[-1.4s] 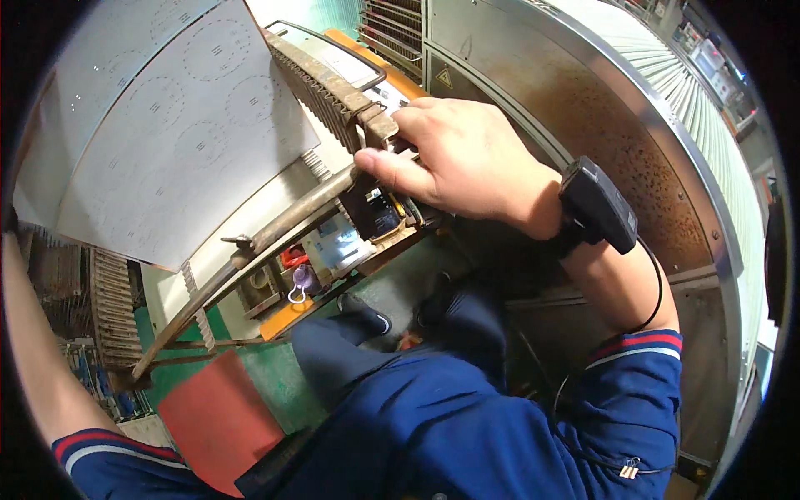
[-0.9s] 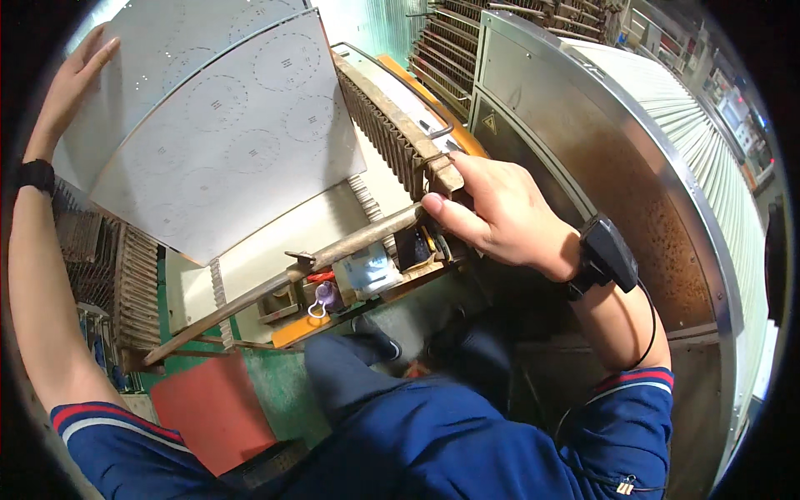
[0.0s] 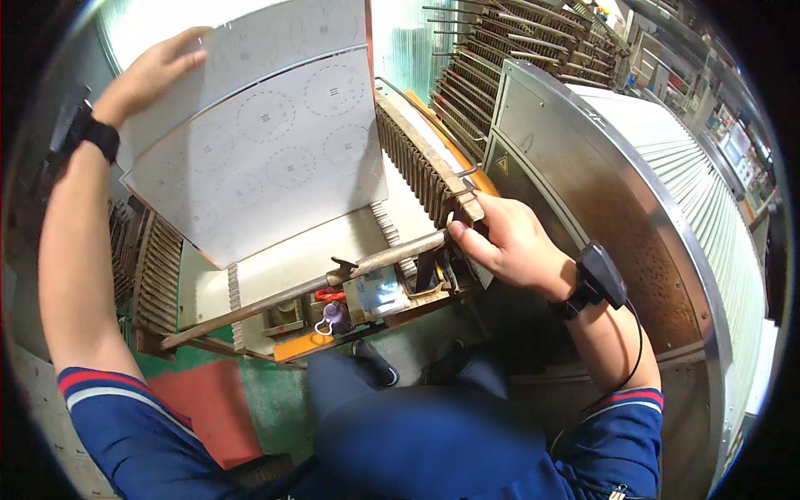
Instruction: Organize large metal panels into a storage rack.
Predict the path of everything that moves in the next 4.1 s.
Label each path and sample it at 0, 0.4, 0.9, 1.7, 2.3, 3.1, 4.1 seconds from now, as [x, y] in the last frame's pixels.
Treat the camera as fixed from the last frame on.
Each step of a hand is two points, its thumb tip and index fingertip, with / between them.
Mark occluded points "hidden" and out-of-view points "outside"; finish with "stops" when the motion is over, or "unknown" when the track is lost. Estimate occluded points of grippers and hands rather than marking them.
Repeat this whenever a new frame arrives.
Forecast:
left hand: [200, 57]/[201, 35] [212, 200]/[208, 155] [328, 259]/[316, 239] [315, 233]/[312, 221] [302, 233]/[301, 217] [305, 234]/[300, 229] [350, 462]/[351, 454]
right hand: [453, 233]/[459, 209] [465, 250]/[475, 219] [478, 214]/[475, 169] [634, 183]/[628, 144] [639, 182]/[632, 142] stops

